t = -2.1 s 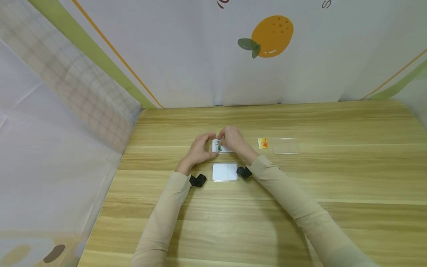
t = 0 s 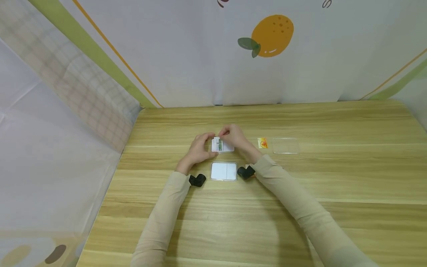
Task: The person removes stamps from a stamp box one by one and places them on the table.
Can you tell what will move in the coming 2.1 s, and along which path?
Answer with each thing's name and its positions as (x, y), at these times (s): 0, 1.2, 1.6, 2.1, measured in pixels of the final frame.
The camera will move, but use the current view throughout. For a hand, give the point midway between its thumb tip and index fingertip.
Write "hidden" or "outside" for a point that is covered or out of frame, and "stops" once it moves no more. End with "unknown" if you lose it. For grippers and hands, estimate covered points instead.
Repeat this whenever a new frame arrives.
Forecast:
white and green stamp: (219, 144) (226, 142) (230, 142) hidden
right hand: (218, 138) (225, 134) (229, 134) unknown

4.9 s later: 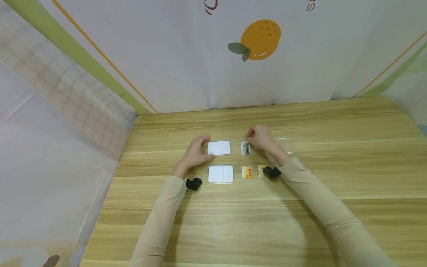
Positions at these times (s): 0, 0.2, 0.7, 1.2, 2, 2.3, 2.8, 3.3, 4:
left hand: (209, 147) (210, 145) (217, 142) (223, 142) (234, 140) (240, 141) (250, 141) (261, 142) (267, 144)
right hand: (246, 139) (247, 137) (252, 136) (258, 135) (268, 136) (272, 136) (277, 138) (281, 139) (284, 142)

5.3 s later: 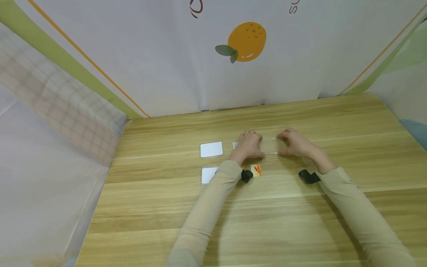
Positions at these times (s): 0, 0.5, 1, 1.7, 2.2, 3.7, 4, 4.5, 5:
clear plastic box lid: (271, 145) (270, 145) (266, 144) (259, 143) (254, 143) (233, 144) (228, 145) (219, 146) (212, 148)
left hand: (261, 147) (259, 146) (256, 143) (249, 142) (243, 142) (222, 144) (217, 145) (208, 147) (201, 151)
right hand: (275, 146) (274, 145) (271, 143) (265, 141) (259, 141) (238, 142) (233, 143) (224, 145) (216, 148)

